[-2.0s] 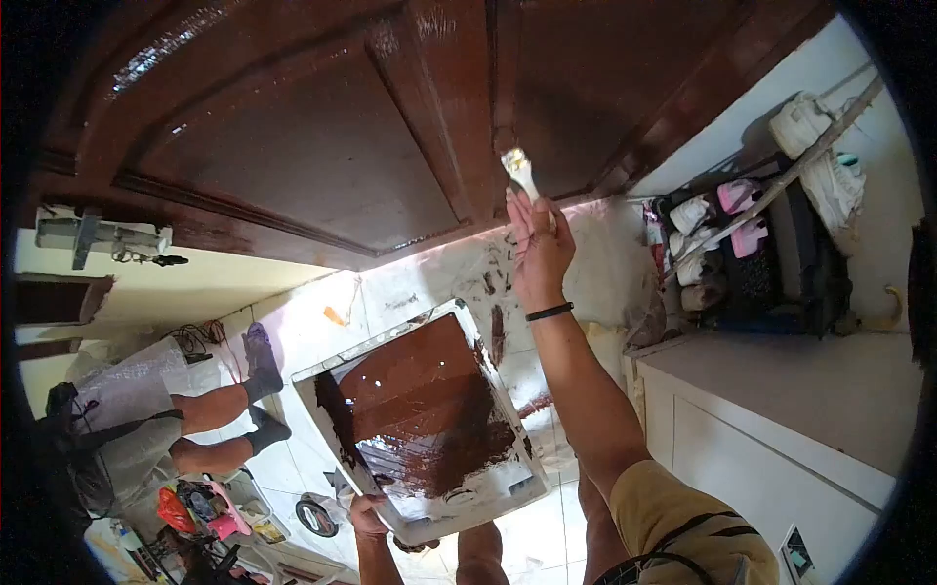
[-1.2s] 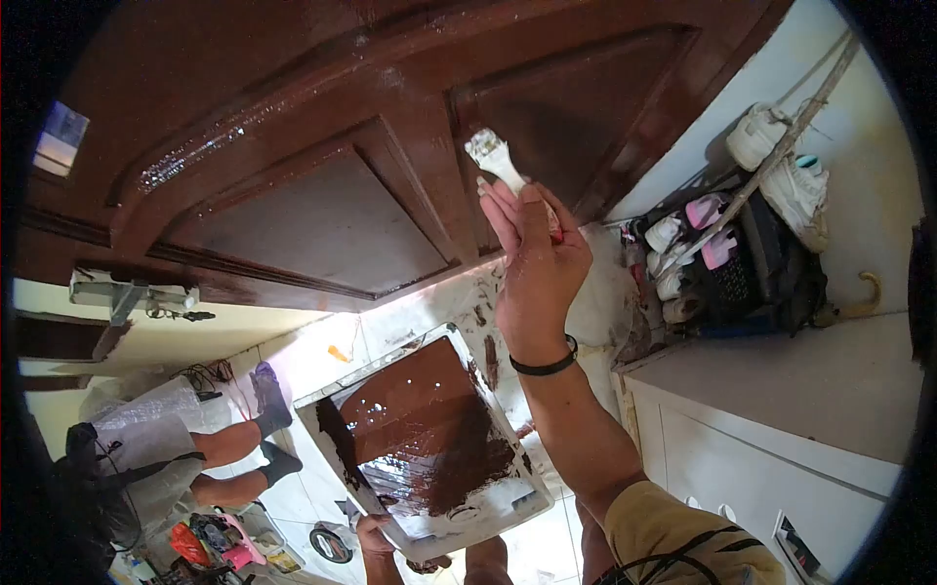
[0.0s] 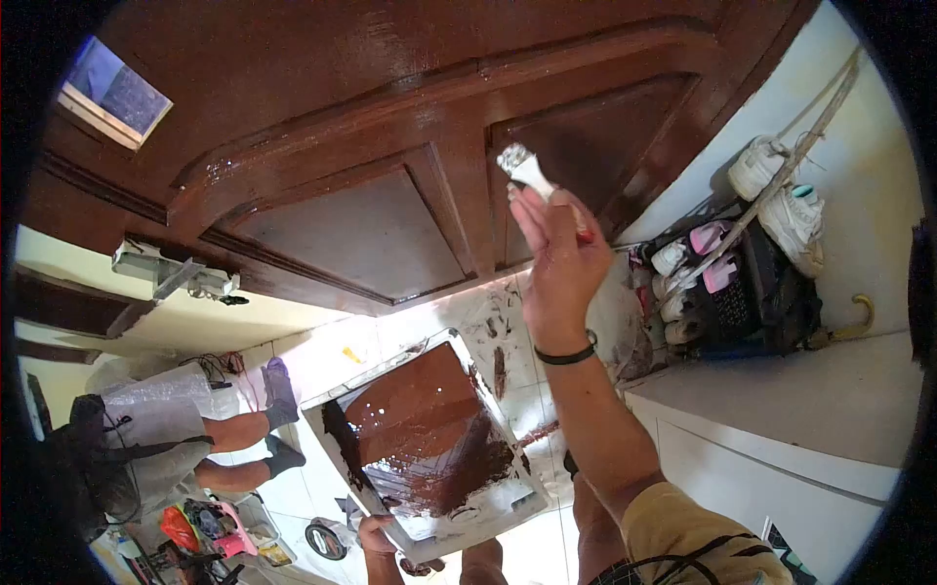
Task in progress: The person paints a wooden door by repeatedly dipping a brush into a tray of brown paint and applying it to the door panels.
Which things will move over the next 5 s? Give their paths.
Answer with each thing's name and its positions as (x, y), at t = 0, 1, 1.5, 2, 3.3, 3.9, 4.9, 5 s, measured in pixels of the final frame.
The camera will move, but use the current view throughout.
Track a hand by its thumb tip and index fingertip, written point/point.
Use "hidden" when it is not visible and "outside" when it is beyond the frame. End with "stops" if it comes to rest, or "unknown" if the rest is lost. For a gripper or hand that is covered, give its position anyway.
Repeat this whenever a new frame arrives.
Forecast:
white paintbrush with red handle tip: (536, 180) (446, 467) (521, 427) (560, 386) (534, 275) (555, 265) (583, 257) (579, 267)
white rectangular paint tray: (425, 442) (440, 431) (474, 424) (512, 402) (494, 402) (501, 395) (510, 393) (510, 393)
left hand: (380, 522)/(384, 517) (400, 546)/(404, 529) (429, 506)/(435, 490) (463, 481)/(467, 466) (438, 475)/(440, 472) (441, 468)/(444, 466) stops
right hand: (562, 196)/(549, 185) (502, 560)/(490, 525) (538, 447)/(535, 417) (568, 405)/(571, 390) (546, 269)/(544, 272) (568, 270)/(565, 268) (598, 268)/(589, 258) (593, 272)/(583, 262)

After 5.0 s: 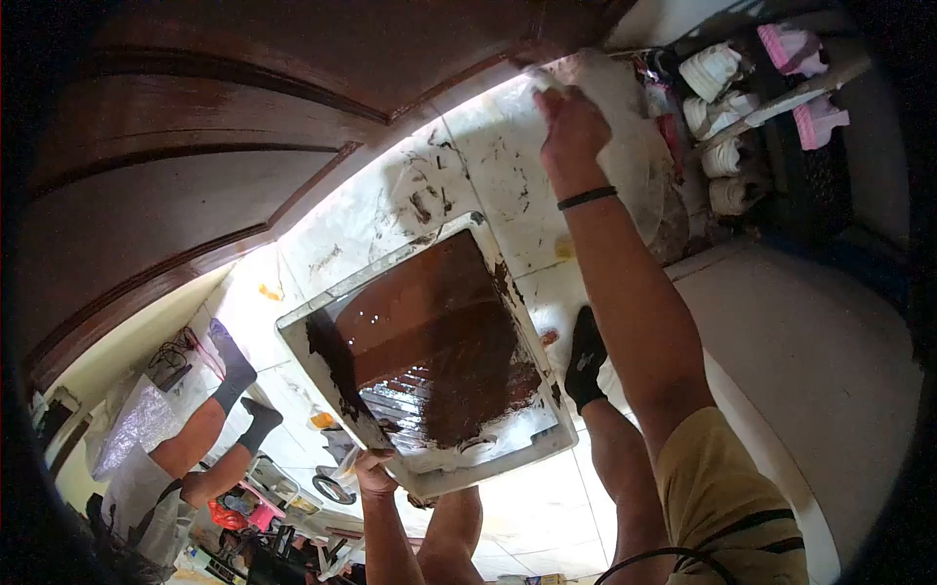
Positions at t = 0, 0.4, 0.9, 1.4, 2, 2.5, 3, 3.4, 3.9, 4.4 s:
white paintbrush with red handle tip: (543, 82) (541, 68) (546, 81) (529, 49) (511, 63) (550, 276) (533, 267) (549, 222) (553, 220) (545, 231)
white rectangular paint tray: (429, 355) (428, 356) (427, 359) (429, 360) (429, 357) (463, 302) (486, 275) (484, 262) (491, 265) (491, 265)
left hand: (375, 452)/(381, 454) (379, 453)/(384, 458) (374, 456)/(382, 457) (377, 454)/(383, 452) (379, 451)/(384, 441) (415, 382)/(416, 353) (445, 340)/(449, 309) (440, 311)/(437, 290) (383, 468)/(369, 421) (382, 564)/(340, 526)
right hand: (572, 89)/(549, 73) (563, 70)/(558, 66) (568, 94)/(561, 85) (541, 63)/(541, 60) (517, 73)/(522, 65) (565, 290)/(572, 274) (539, 279)/(546, 264) (572, 227)/(565, 225) (574, 232)/(565, 227) (570, 245)/(558, 239)

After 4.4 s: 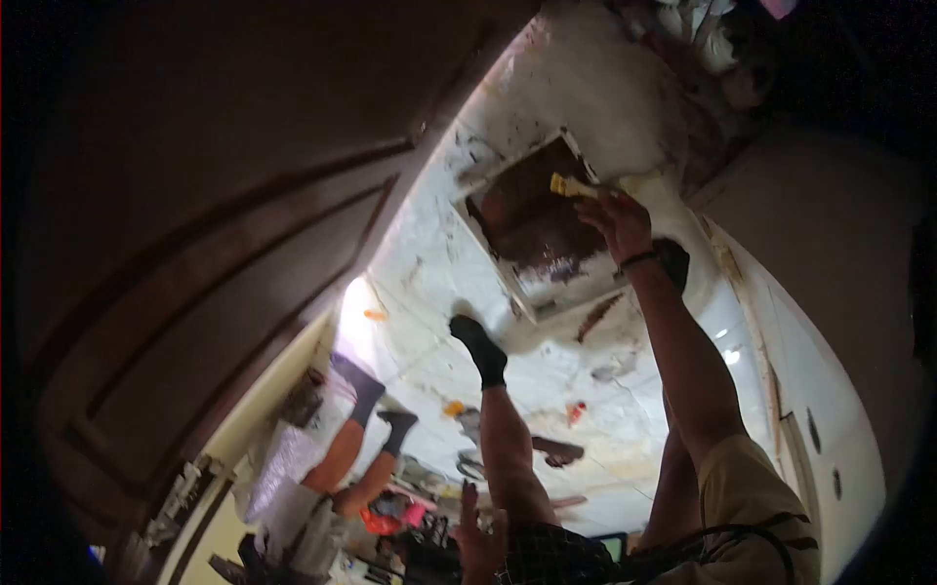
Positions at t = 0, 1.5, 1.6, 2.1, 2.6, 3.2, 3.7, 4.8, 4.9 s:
white paintbrush with red handle tip: (577, 189) (488, 70) (477, 76) (478, 119) (490, 114) (488, 150) (458, 151) (443, 97) (438, 130)
left hand: (504, 514)/(468, 488) (421, 280)/(435, 241) (420, 284)/(435, 246) (420, 294)/(434, 256) (414, 302)/(427, 266) (411, 310)/(423, 275) (415, 311)/(424, 277) (413, 321)/(424, 285) (415, 324)/(428, 288)
right hand: (602, 194)/(592, 191) (494, 85)/(494, 82) (494, 98)/(488, 88) (484, 136)/(486, 124) (490, 136)/(493, 124) (493, 163)/(492, 151) (469, 160)/(469, 147) (441, 114)/(448, 105) (454, 142)/(454, 130)

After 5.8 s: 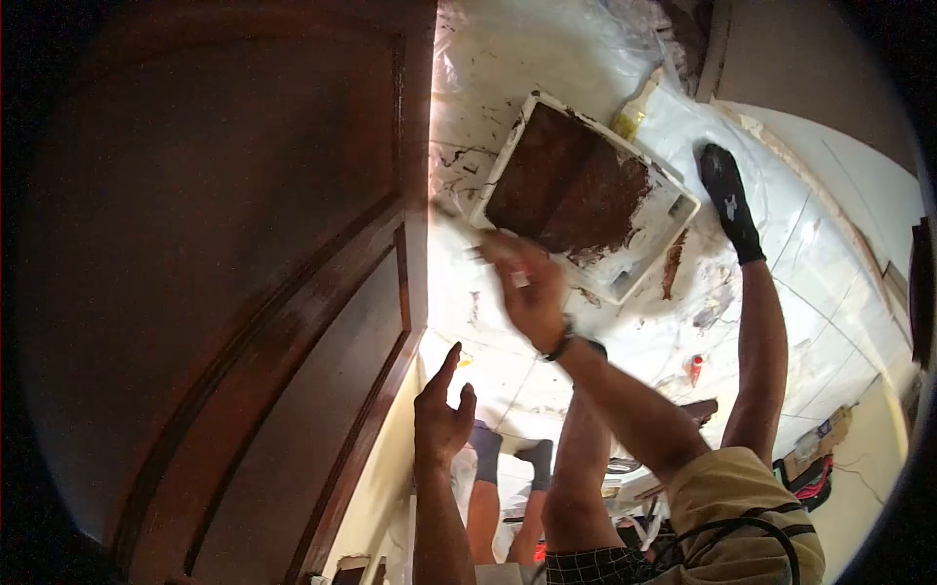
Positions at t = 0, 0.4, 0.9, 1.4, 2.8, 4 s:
white paintbrush with red handle tip: (467, 231) (575, 179) (524, 166) (438, 202) (424, 206) (371, 306)
left hand: (467, 386)/(454, 345) (502, 396)/(491, 355) (499, 399)/(486, 361) (481, 408)/(470, 374) (440, 389)/(427, 348) (433, 428)/(414, 396)
right hand: (489, 261)/(485, 236) (582, 202)/(569, 180) (552, 179)/(542, 166) (448, 229)/(446, 208) (429, 225)/(428, 206) (392, 346)/(387, 312)

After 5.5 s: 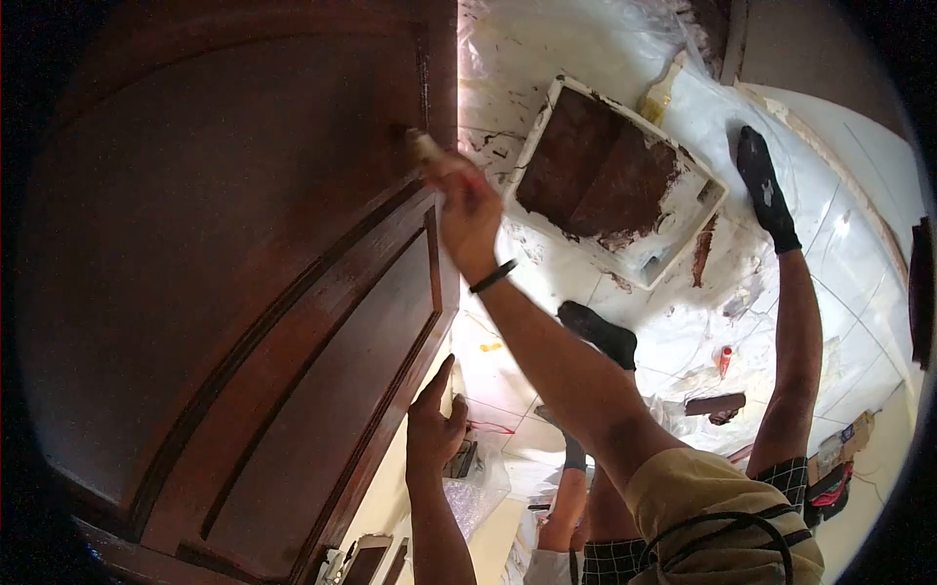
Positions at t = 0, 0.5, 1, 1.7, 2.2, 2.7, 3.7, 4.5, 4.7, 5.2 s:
white paintbrush with red handle tip: (430, 152) (442, 146) (332, 197) (350, 149) (272, 151) (370, 85) (597, 172) (635, 158) (628, 159) (340, 99)
left hand: (461, 398)/(448, 358) (461, 395)/(449, 356) (468, 392)/(455, 357) (466, 387)/(455, 348) (465, 392)/(453, 355) (464, 384)/(451, 344) (485, 385)/(474, 341) (492, 389)/(482, 346) (492, 391)/(480, 348) (481, 392)/(467, 351)
right hand: (446, 172)/(438, 164) (467, 145)/(449, 149) (391, 201)/(365, 188) (407, 148)/(380, 141) (315, 148)/(299, 135) (381, 98)/(376, 90) (607, 195)/(602, 169) (666, 150)/(651, 157) (660, 151)/(644, 156) (340, 131)/(346, 114)

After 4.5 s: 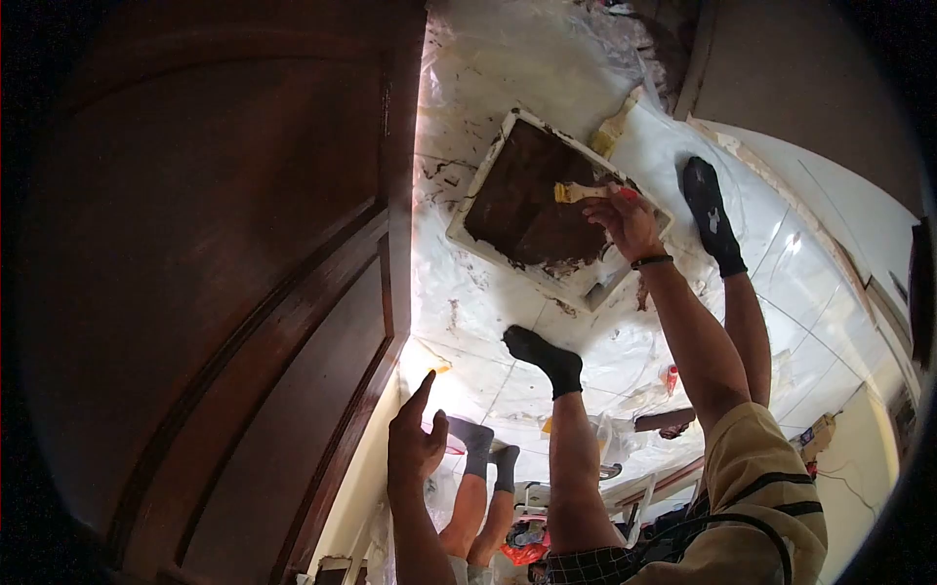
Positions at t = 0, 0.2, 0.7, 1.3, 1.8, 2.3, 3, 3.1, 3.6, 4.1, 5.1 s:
white paintbrush with red handle tip: (583, 192) (575, 192) (304, 133) (393, 96) (429, 88) (521, 192) (592, 163) (593, 169) (332, 157) (422, 130) (345, 127)
left hand: (441, 413)/(430, 372) (441, 415)/(429, 374) (430, 415)/(416, 376) (423, 405)/(405, 374) (413, 416)/(402, 375) (432, 419)/(420, 380) (435, 422)/(423, 384) (440, 423)/(427, 384) (433, 425)/(420, 387) (420, 420)/(409, 380) (429, 392)/(415, 355)
right hand: (614, 183)/(598, 190) (608, 185)/(591, 189) (303, 165)/(309, 148) (406, 109)/(398, 108) (444, 89)/(431, 92) (528, 209)/(519, 184) (619, 160)/(607, 166) (622, 167)/(609, 172) (348, 192)/(346, 165) (457, 125)/(436, 132) (386, 121)/(362, 117)

